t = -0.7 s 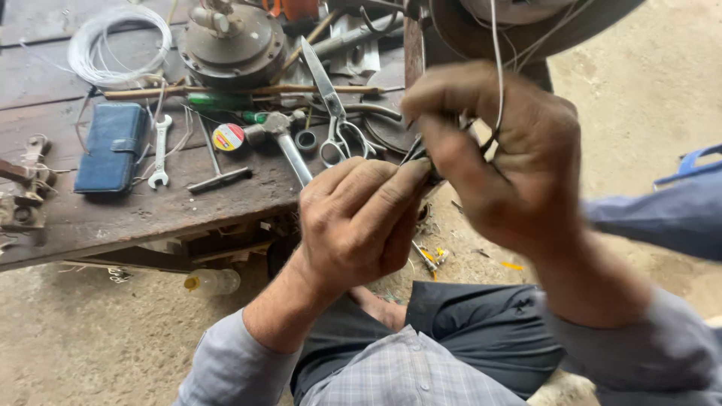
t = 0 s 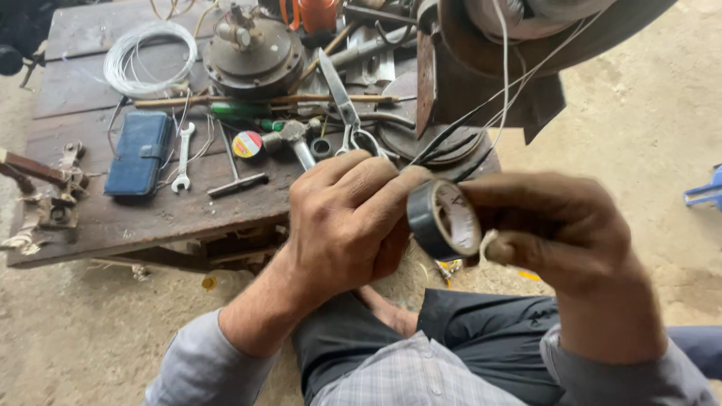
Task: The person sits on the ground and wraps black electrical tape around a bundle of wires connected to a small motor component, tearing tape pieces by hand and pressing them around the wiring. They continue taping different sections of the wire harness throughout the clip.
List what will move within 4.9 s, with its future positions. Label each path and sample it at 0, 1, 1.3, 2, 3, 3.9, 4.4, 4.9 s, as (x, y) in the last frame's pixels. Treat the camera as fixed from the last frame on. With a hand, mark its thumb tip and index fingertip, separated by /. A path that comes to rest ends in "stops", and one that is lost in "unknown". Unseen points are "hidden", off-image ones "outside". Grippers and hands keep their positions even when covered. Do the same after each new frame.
roll of black electrical tape: (443, 219) (461, 207) (436, 132) (461, 199) (443, 185) (477, 180) (445, 165) (475, 162)
motor lead wires with black taped ends: (449, 178) (438, 168) (418, 165) (452, 153) (448, 146) (437, 152) (421, 149) (434, 137)
left hand: (415, 206)/(424, 168) (428, 177)/(431, 153) (436, 203)/(433, 177) (430, 192)/(436, 147) (425, 176)/(432, 140) (429, 165)/(430, 135) (417, 168)/(413, 146) (425, 144)/(414, 128)
right hand: (500, 223)/(468, 183) (503, 197)/(463, 193) (444, 142)/(449, 111) (503, 202)/(460, 176) (508, 179)/(453, 162) (515, 143)/(459, 150) (437, 117)/(409, 116) (474, 125)/(446, 122)

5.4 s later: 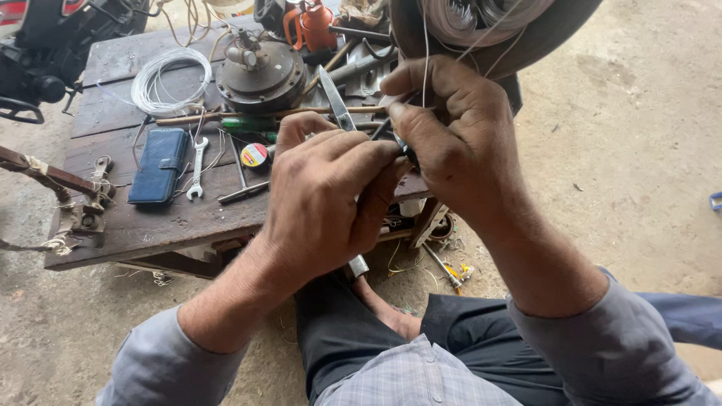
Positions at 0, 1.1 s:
motor lead wires with black taped ends: (404, 150) (392, 126)
left hand: (403, 163)/(397, 155) (398, 150)/(397, 134)
right hand: (394, 102)/(389, 96) (402, 100)/(438, 82)

